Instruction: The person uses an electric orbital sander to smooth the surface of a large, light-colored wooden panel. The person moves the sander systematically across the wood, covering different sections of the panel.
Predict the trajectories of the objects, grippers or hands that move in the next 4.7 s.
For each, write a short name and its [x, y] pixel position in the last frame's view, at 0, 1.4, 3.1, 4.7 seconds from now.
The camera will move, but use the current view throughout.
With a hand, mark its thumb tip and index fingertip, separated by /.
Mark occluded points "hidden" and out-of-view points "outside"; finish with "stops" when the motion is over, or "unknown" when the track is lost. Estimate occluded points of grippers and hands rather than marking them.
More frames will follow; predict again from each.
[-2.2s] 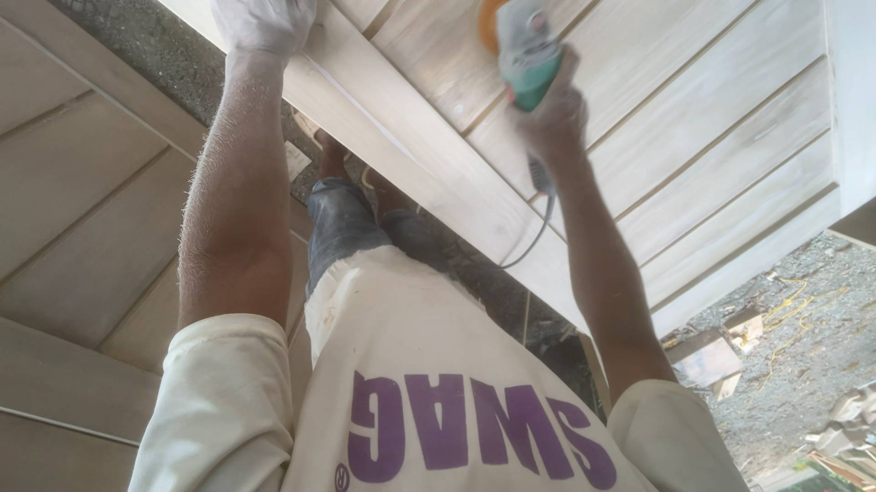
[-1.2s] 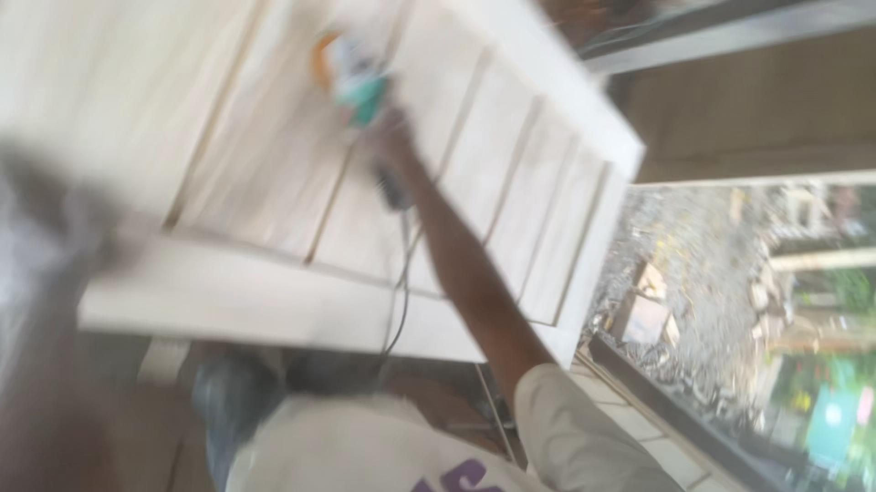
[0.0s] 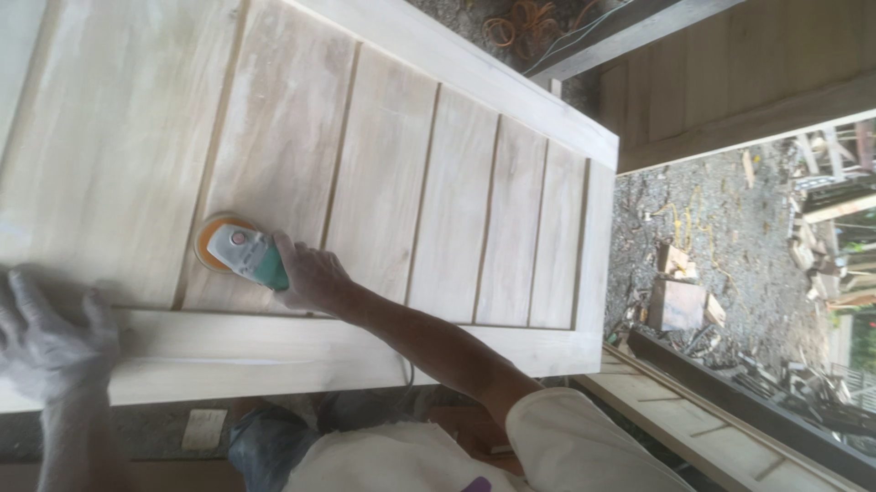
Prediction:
teal and gray electric sander with orange pad: [259, 260] [235, 255] [404, 300] [346, 268]
left hand: [100, 288]/[9, 272] [101, 236]/[87, 263] [241, 270]/[216, 238] [222, 255]/[212, 233]
right hand: [282, 294]/[281, 237] [243, 282]/[242, 221] [401, 319]/[421, 282] [343, 288]/[361, 243]

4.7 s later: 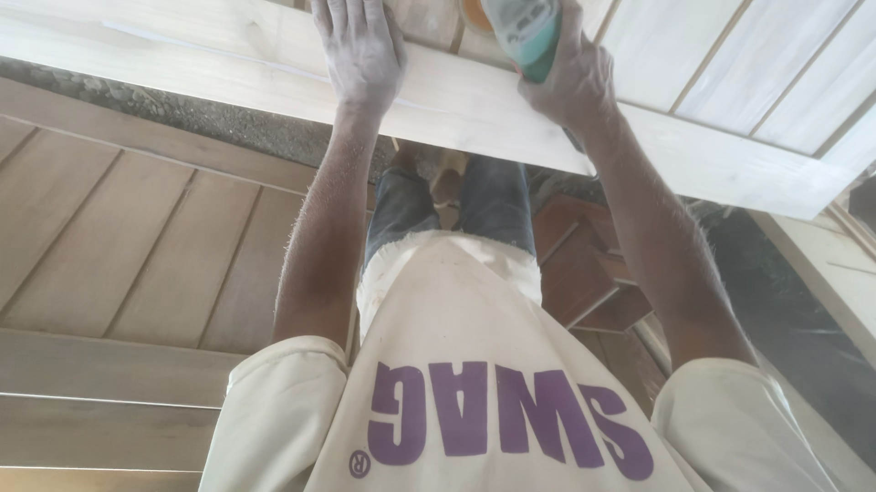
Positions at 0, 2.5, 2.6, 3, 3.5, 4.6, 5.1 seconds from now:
teal and gray electric sander with orange pad: [531, 38] outside outside outside [742, 24] outside outside
right hand: [523, 69]/outside outside outside [661, 14]/outside [717, 68]/outside [777, 25]/outside outside

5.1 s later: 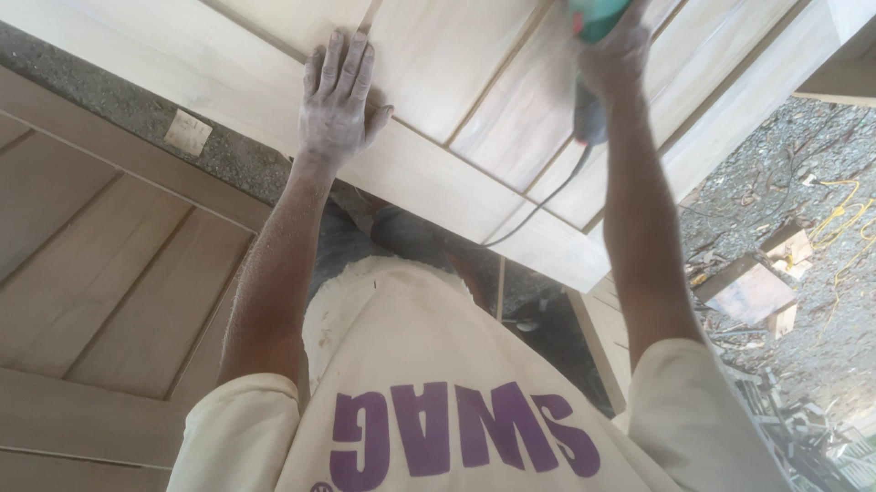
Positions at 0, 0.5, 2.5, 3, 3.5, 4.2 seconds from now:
teal and gray electric sander with orange pad: [597, 25] hidden hidden [495, 70] [545, 21] [461, 101]
left hand: [391, 106]/[367, 49] [389, 106]/[366, 50] [381, 96]/[362, 34] [377, 89]/[356, 27] [376, 87]/[354, 26] [453, 158]/[443, 149]

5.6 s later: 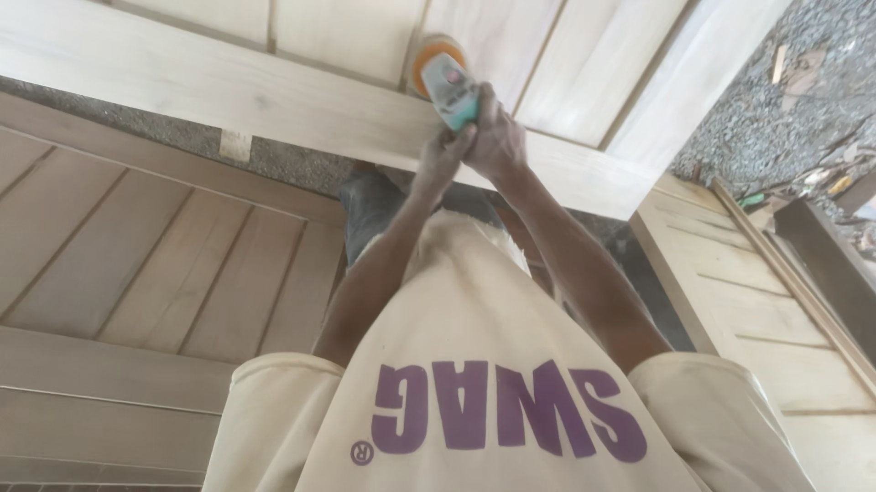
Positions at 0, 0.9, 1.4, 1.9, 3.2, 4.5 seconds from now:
teal and gray electric sander with orange pad: [456, 101] [509, 63] [556, 50] [482, 46] [463, 50] [566, 129]
left hand: [471, 131]/[467, 127] [503, 140]/[489, 114] [401, 135]/[373, 86] [479, 140]/[466, 122] [472, 83]/[454, 77] [459, 133]/[460, 105]
right hand: [455, 125]/[484, 88] [506, 90]/[536, 38] [515, 51]/outside [478, 69]/[504, 6] [458, 75]/[484, 33] [543, 152]/[584, 122]

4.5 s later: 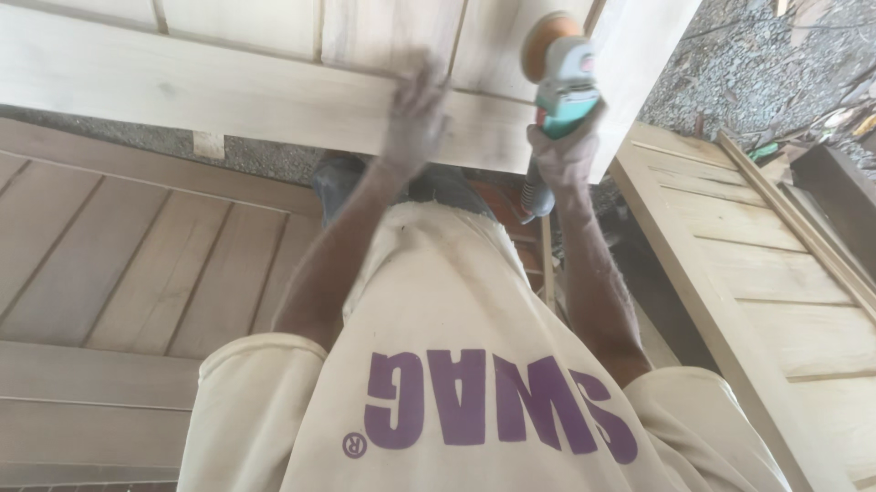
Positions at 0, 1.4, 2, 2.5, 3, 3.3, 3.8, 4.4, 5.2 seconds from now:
teal and gray electric sander with orange pad: [564, 102] [474, 42] [479, 39] [472, 56] outside [517, 5] [526, 58] [533, 59] [566, 32]
left hand: [445, 108]/[446, 77] [498, 65]/[485, 60] [500, 57]/[490, 43] [497, 74]/[487, 56] outside [536, 14]/[521, 4] [543, 82]/[527, 70] [548, 85]/[531, 75] [576, 58]/[557, 56]
right hand: [538, 128]/[585, 94] [480, 55]/[502, 19] [497, 36]/[510, 8] [492, 54]/[501, 29] outside outside [517, 74]/[548, 42] [521, 81]/[561, 49] [546, 50]/[587, 22]

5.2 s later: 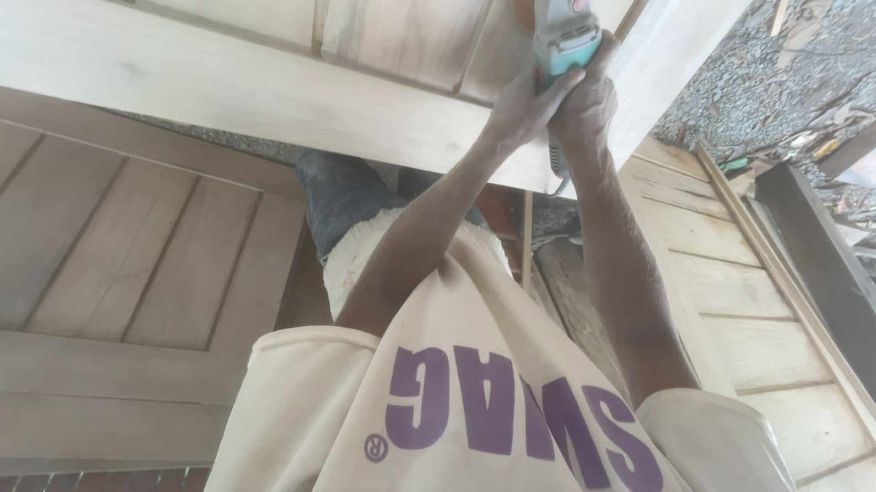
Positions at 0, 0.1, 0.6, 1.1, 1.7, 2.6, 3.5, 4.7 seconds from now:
teal and gray electric sander with orange pad: [568, 46] [568, 35] [548, 90] [576, 43] [532, 87] [528, 75] [518, 121] [454, 97]
left hand: [577, 75]/[555, 68] [579, 64]/[559, 58] [560, 122]/[542, 103] [604, 28]/[579, 34] [546, 116]/[529, 105] [539, 107]/[520, 100] [529, 154]/[514, 143] [457, 132]/[447, 129]
right hand: [546, 62]/[591, 40] [546, 50]/[596, 26] [533, 111]/[576, 81] [574, 22]/[596, 17] [536, 100]/[563, 78] [518, 96]/[558, 72] [519, 135]/[546, 121] [449, 127]/[486, 106]

